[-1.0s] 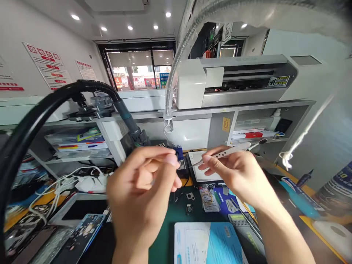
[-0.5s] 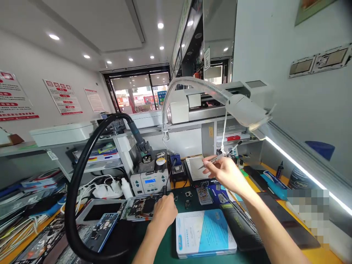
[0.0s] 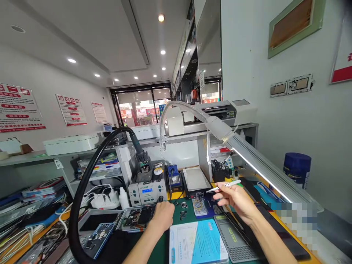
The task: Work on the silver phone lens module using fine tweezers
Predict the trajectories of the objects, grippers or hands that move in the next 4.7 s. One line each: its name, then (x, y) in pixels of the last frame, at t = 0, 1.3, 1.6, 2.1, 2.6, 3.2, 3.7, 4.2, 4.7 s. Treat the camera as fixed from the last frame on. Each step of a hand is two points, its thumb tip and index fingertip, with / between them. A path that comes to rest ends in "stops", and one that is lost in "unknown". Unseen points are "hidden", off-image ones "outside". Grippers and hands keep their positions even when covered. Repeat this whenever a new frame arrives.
fine metal tweezers: (224, 186) (206, 195) (209, 194) (205, 197) (218, 202) (212, 193) (209, 192) stops
silver phone lens module: hidden (197, 196) (195, 195) (193, 201) (188, 195) stops
left hand: (176, 217)/(174, 208) (195, 194)/(195, 199) (195, 196)/(195, 200) (189, 198)/(192, 212) (186, 197)/(189, 208) stops
right hand: (215, 184)/(212, 184) (195, 198)/(194, 200) (196, 197)/(196, 205) (195, 202)/(200, 212) (219, 179)/(208, 187) (210, 192)/(206, 195) (208, 190)/(205, 196) (206, 190)/(203, 191) (205, 189)/(203, 191)

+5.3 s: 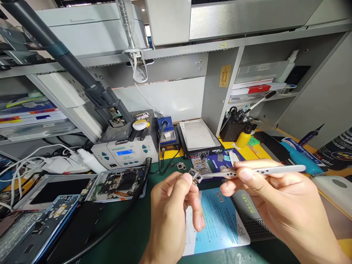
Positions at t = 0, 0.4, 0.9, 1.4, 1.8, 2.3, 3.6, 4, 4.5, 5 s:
fine metal tweezers: (250, 172) (249, 171) (251, 171) (253, 171) (256, 175) (254, 172) (252, 171) (252, 171) (259, 176) (264, 177)
left hand: (189, 172)/(196, 197) (189, 171)/(197, 197) (190, 172)/(196, 202) (190, 171)/(195, 202) (190, 172)/(195, 199) (190, 173)/(199, 196) (191, 174)/(200, 195) (188, 174)/(197, 192) (189, 178)/(199, 198) (188, 186)/(200, 198)
right hand: (239, 174)/(234, 169) (242, 172)/(234, 167) (240, 173)/(233, 167) (243, 173)/(235, 168) (243, 176)/(239, 171) (240, 173)/(234, 169) (241, 172)/(233, 169) (242, 171)/(236, 167) (243, 175)/(237, 171) (252, 177)/(248, 173)

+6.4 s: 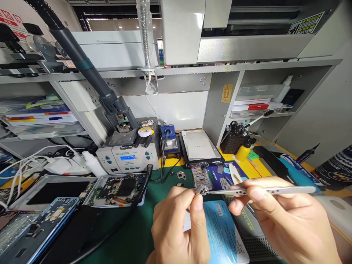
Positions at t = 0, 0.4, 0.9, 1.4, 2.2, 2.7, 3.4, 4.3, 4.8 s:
left hand: (192, 199)/(203, 199) (194, 198)/(202, 197) (191, 196)/(202, 197) (194, 195)/(203, 205) (193, 193)/(202, 202) (194, 184)/(201, 205) (195, 186)/(203, 203) (198, 197)/(205, 207) (198, 195)/(206, 209)

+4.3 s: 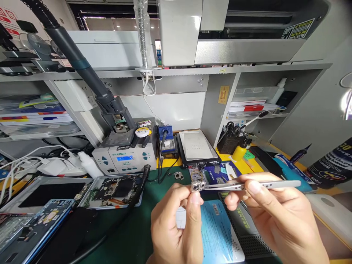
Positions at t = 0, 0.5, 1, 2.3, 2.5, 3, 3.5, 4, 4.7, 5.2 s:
fine metal tweezers: (250, 186) (249, 186) (249, 186) (248, 186) (247, 185) (232, 181) (229, 183) (226, 180) (243, 181) (247, 183)
left hand: (194, 197)/(201, 206) (195, 195)/(202, 209) (195, 193)/(202, 208) (196, 195)/(201, 207) (195, 193)/(201, 205) (196, 193)/(202, 209) (195, 189)/(203, 208) (195, 193)/(202, 209) (196, 199)/(201, 208) (195, 201)/(203, 210)
right hand: (252, 189)/(232, 174) (244, 184)/(237, 180) (246, 183)/(238, 180) (244, 185)/(237, 183) (243, 183)/(236, 182) (230, 174)/(231, 190) (227, 176)/(226, 187) (224, 177)/(223, 178) (245, 176)/(237, 177) (245, 180)/(240, 180)

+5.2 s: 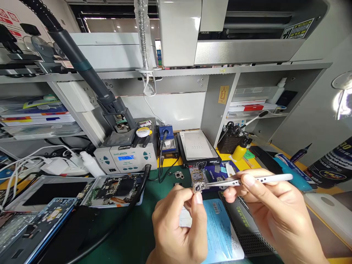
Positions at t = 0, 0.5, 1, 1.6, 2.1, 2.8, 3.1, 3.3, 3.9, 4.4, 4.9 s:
fine metal tweezers: (246, 182) (245, 182) (245, 182) (244, 183) (243, 183) (244, 184) (244, 181) (242, 179) (235, 178) stops
left hand: (195, 200)/(202, 208) (196, 199)/(202, 209) (197, 199)/(203, 210) (193, 186)/(200, 201) (192, 180)/(199, 200) (192, 182)/(198, 200) (193, 188)/(198, 204) (194, 192)/(200, 206) (194, 197)/(201, 205) (194, 195)/(200, 203) (194, 193)/(199, 203)
right hand: (244, 178)/(239, 179) (244, 178)/(240, 179) (242, 179)/(237, 178) (240, 182)/(234, 182) (237, 182)/(232, 180) (238, 183)/(233, 181) (242, 178)/(237, 178) (240, 176)/(235, 177) (232, 171)/(228, 181) (231, 173)/(226, 182) (230, 174)/(224, 182)

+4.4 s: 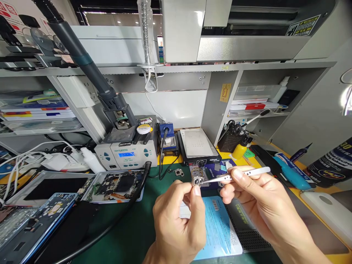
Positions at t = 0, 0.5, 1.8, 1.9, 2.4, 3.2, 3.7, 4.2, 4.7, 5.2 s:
fine metal tweezers: (235, 177) (235, 177) (248, 183) (249, 184) (247, 183) (235, 165) outside hidden hidden outside
silver phone lens module: (198, 181) (198, 181) (196, 177) (195, 176) (197, 177) (182, 206) outside hidden hidden (151, 263)
left hand: (195, 192)/(201, 199) (195, 189)/(200, 199) (193, 179)/(199, 196) (192, 178)/(198, 196) (195, 179)/(201, 193) (183, 212)/(181, 230) outside unknown
right hand: (232, 170)/(227, 179) (231, 171)/(225, 179) (237, 181)/(232, 179) (239, 181)/(235, 179) (234, 181)/(230, 178) (228, 158)/(221, 159) outside/(198, 242) unknown

